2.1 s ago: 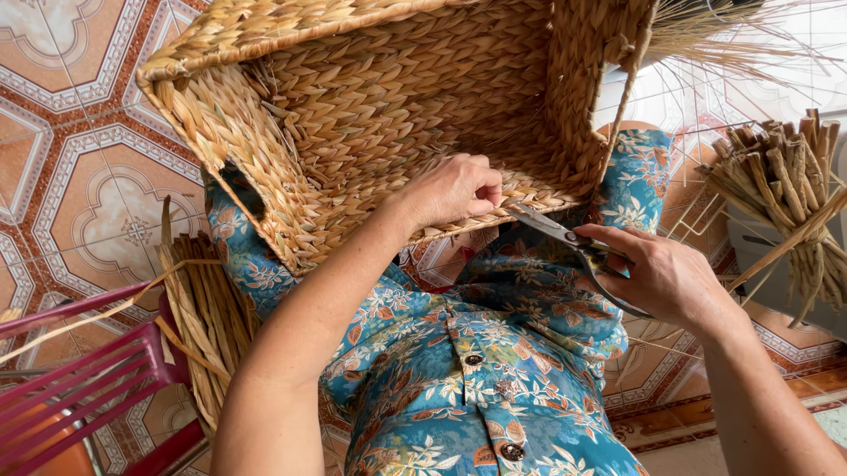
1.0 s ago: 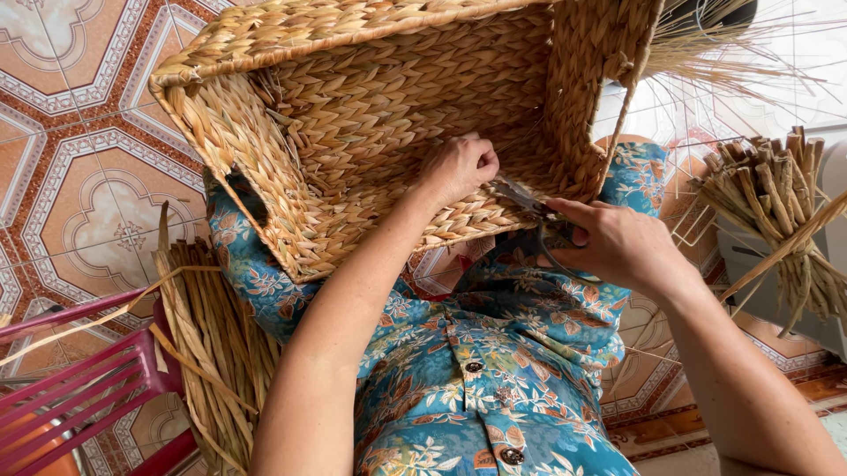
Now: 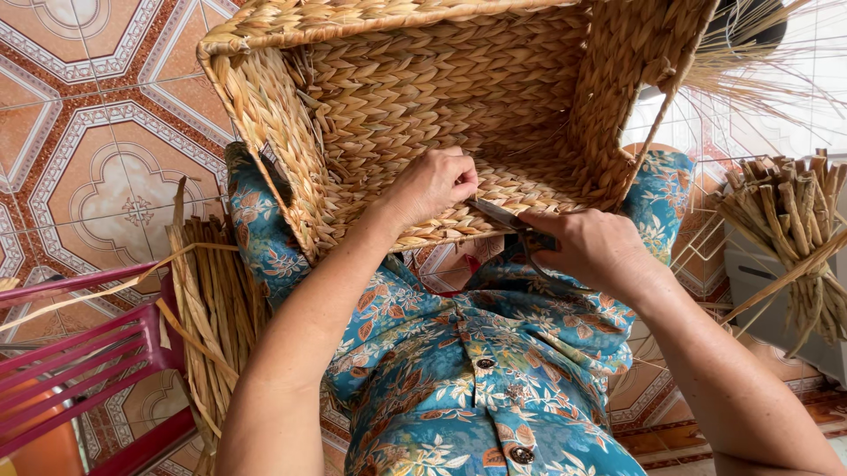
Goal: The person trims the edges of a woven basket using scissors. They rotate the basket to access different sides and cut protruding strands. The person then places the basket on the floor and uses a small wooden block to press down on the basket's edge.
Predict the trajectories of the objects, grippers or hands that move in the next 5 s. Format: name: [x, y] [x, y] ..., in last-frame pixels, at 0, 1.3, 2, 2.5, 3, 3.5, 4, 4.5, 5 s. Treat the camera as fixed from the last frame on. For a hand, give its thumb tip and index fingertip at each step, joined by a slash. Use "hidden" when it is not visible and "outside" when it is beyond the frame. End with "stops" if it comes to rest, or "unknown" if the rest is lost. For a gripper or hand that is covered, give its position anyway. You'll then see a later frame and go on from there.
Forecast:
rectangular woven basket: [450, 106] [452, 103] [456, 102] [462, 98] [470, 99] stops
metal scissors: [523, 229] [520, 211] [521, 224] [483, 221] [479, 222] [457, 243] [409, 242] [442, 232] [394, 232]
left hand: [471, 180]/[462, 184] [461, 175]/[454, 178] [441, 198]/[438, 195] [445, 191]/[442, 190] [417, 161]/[417, 160] [376, 218]/[377, 215] [370, 208]/[366, 209] [351, 193]/[356, 194] [347, 193]/[352, 193]
right hand: [533, 262]/[524, 212] [531, 242]/[521, 195] [531, 259]/[526, 210] [494, 247]/[482, 203] [493, 253]/[481, 209] [475, 280]/[455, 223] [430, 270]/[413, 226] [454, 258]/[441, 213] [403, 256]/[386, 216]

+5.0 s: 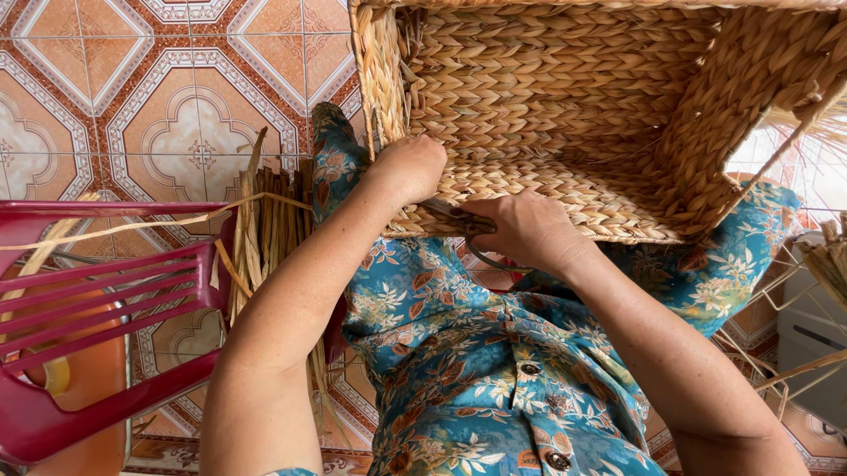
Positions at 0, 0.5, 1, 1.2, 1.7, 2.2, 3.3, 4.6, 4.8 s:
rectangular woven basket: [569, 100] [572, 102] [568, 101] [569, 98] [569, 101] [564, 105] [564, 99] [549, 105] [544, 105]
metal scissors: [466, 221] [522, 205] [487, 195] [484, 195] [490, 198] [492, 199] [504, 181] [633, 251] [625, 258]
left hand: [420, 173]/[423, 174] [440, 146]/[439, 149] [432, 150]/[430, 145] [431, 154]/[431, 148] [436, 152]/[432, 145] [433, 159]/[434, 151] [436, 138]/[437, 138] [501, 185]/[514, 162] [490, 197]/[493, 192]
right hand: [471, 246]/[460, 203] [524, 234]/[524, 186] [492, 215]/[479, 178] [492, 215]/[475, 183] [495, 219]/[475, 190] [501, 216]/[482, 184] [501, 205]/[498, 170] [633, 286]/[643, 240] [628, 300]/[637, 250]

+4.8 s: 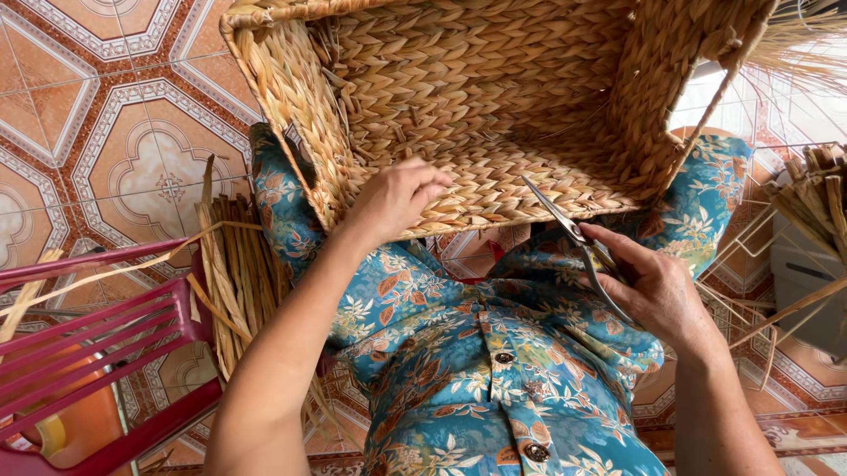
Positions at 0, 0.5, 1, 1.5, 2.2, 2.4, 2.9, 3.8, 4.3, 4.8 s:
rectangular woven basket: [479, 95] [474, 100] [444, 112] [462, 105] [468, 103] [461, 99] [469, 102] [429, 29] [447, 20] [415, 42]
metal scissors: [582, 239] [591, 241] [640, 243] [575, 269] [535, 266] [577, 281] [728, 229] [699, 239] [773, 141] [608, 59]
left hand: [441, 197]/[445, 191] [453, 228]/[447, 222] [468, 247]/[475, 214] [471, 220]/[462, 217] [474, 187]/[471, 190] [444, 207]/[450, 198] [311, 145]/[291, 117] [342, 196]/[290, 155] [351, 184]/[327, 137] [320, 203]/[297, 158]
right hand: [590, 281]/[592, 229] [592, 278]/[599, 228] [629, 276]/[649, 228] [594, 308]/[581, 253] [555, 305]/[530, 246] [595, 315]/[580, 262] [701, 250]/[724, 212] [682, 254]/[698, 220] [743, 159]/[748, 125] [600, 20]/[592, 7]

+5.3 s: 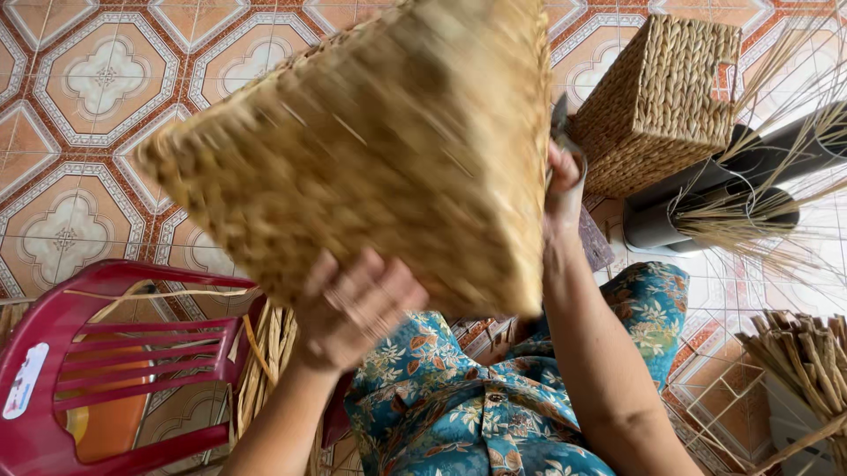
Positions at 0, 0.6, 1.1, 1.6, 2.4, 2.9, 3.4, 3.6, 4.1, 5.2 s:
rectangular woven basket: [384, 165] [500, 193] [445, 206] [422, 180] [532, 200] [530, 201] [535, 204] [522, 204] [525, 203] [516, 205]
metal scissors: [561, 132] hidden hidden [694, 223] [689, 275] [678, 266] [681, 277] [670, 272] [527, 265] [491, 248]
left hand: [401, 294]/[416, 285] [471, 358]/[497, 348] [460, 332]/[485, 325] [279, 223]/[233, 139] [387, 240]/[370, 185] [379, 224]/[365, 189] [433, 224]/[441, 211] [447, 229]/[436, 230] [451, 236]/[437, 241] [425, 235]/[422, 240]
right hand: [534, 148]/[524, 136] [539, 247]/[525, 221] [527, 207]/[516, 177] [671, 192]/[707, 171] [660, 275]/[680, 256] [649, 273]/[673, 258] [646, 280]/[681, 271] [637, 284]/[675, 270] [537, 297]/[545, 260] [497, 272]/[505, 242]

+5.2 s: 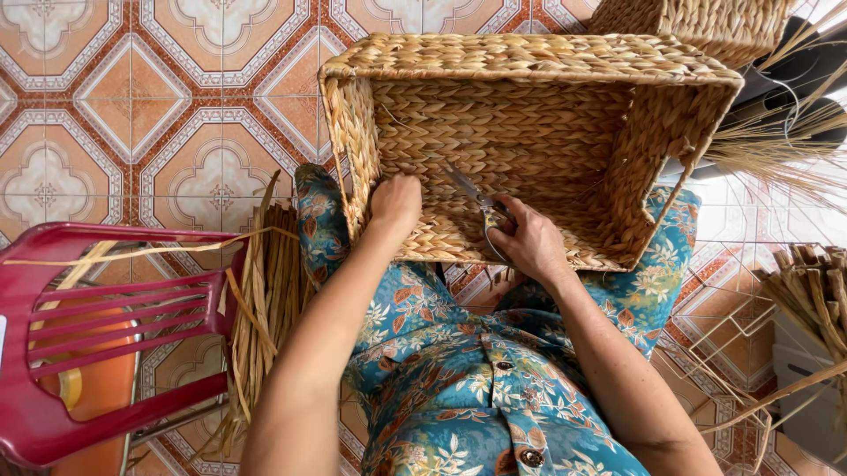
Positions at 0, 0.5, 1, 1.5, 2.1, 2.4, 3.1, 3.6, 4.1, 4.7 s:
rectangular woven basket: [510, 152] [510, 154] [497, 149] [497, 151] [500, 152] [497, 149] [447, 135] [455, 149] [503, 147] [315, 148]
metal scissors: [483, 205] [513, 194] [681, 232] [685, 230] [677, 227] [644, 279] [781, 376] [736, 345] [740, 327] [740, 327]
left hand: [412, 192]/[409, 198] [357, 180]/[319, 144] [365, 186]/[349, 154] [367, 185]/[351, 154] [370, 186]/[356, 155] [368, 187]/[352, 156] [343, 198]/[326, 162] [354, 197]/[337, 165] [368, 186]/[377, 175] [147, 124]/[163, 135]
right hand: [490, 232]/[499, 198] [516, 221]/[530, 187] [694, 259]/[660, 226] [713, 246]/[669, 221] [679, 243]/[660, 221] [641, 305]/[645, 265] [762, 374]/[804, 373] [721, 362]/[765, 354] [755, 207]/[745, 187] outside

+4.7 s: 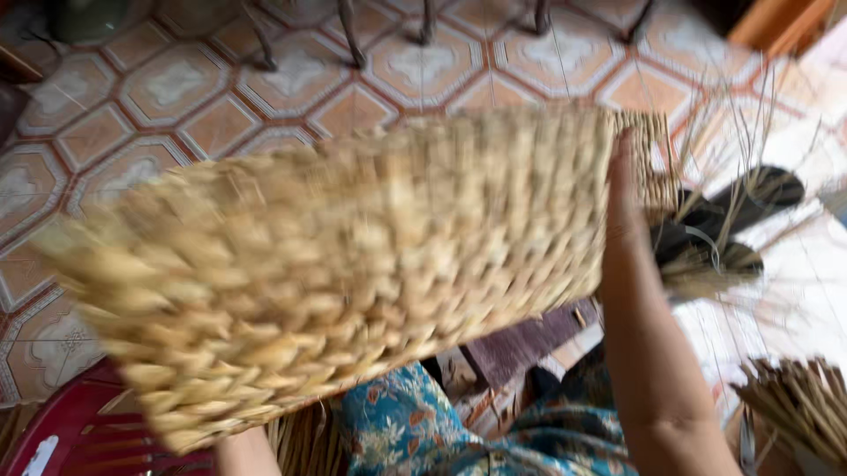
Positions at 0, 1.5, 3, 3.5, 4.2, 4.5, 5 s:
rectangular woven basket: [357, 264] [449, 318] [499, 282] [510, 278] [504, 277] [499, 273] [470, 276]
left hand: [230, 251]/[239, 258] [249, 278]/[268, 284] [408, 321]/[398, 255] [424, 304]/[425, 244] [399, 287]/[392, 228] [394, 278]/[384, 225] [388, 274]/[380, 225]
right hand: [654, 130]/[564, 113] [654, 235]/[599, 215] [555, 275]/[552, 271] [562, 328]/[562, 325] [672, 327]/[670, 322] [735, 410]/[734, 407] [710, 429]/[712, 419]

